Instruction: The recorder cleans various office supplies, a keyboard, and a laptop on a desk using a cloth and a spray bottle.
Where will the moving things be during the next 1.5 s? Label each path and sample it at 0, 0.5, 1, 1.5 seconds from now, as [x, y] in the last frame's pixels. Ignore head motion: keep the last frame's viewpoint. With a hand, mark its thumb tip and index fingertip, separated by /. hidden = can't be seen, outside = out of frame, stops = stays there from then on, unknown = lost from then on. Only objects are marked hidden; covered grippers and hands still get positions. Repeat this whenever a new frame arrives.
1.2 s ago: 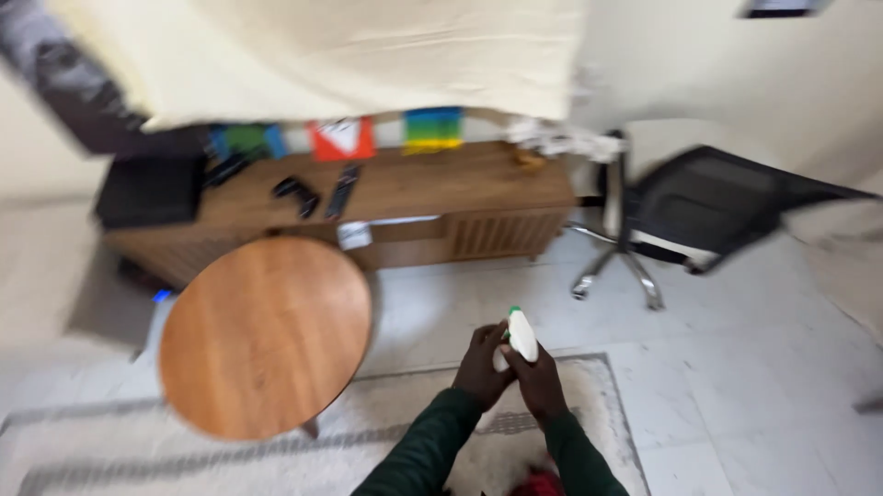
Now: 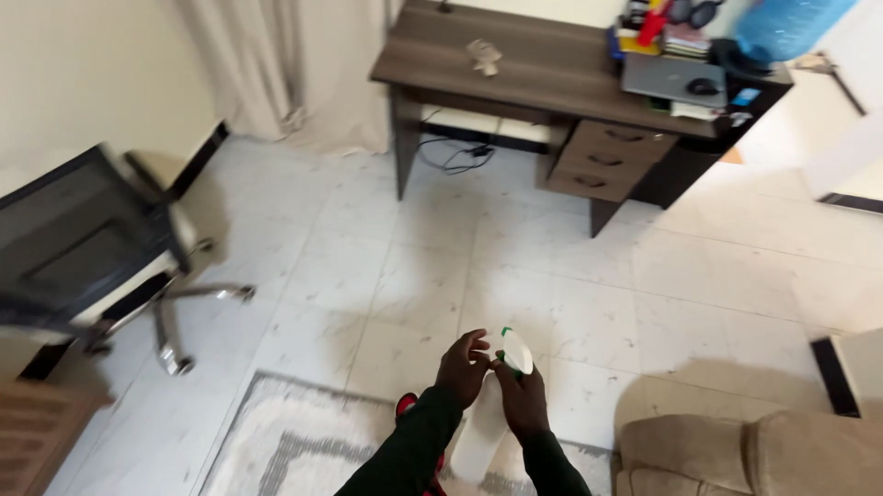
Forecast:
white spray bottle with green nozzle: [490, 406] [555, 277] [586, 181] [570, 124]
left hand: [485, 358]/[483, 331] [548, 253]/[550, 238] [568, 174]/[568, 164] [551, 119]/[549, 112]
right hand: [498, 364]/[498, 355] [564, 247]/[565, 236] [588, 158]/[590, 148] [568, 97]/[567, 98]

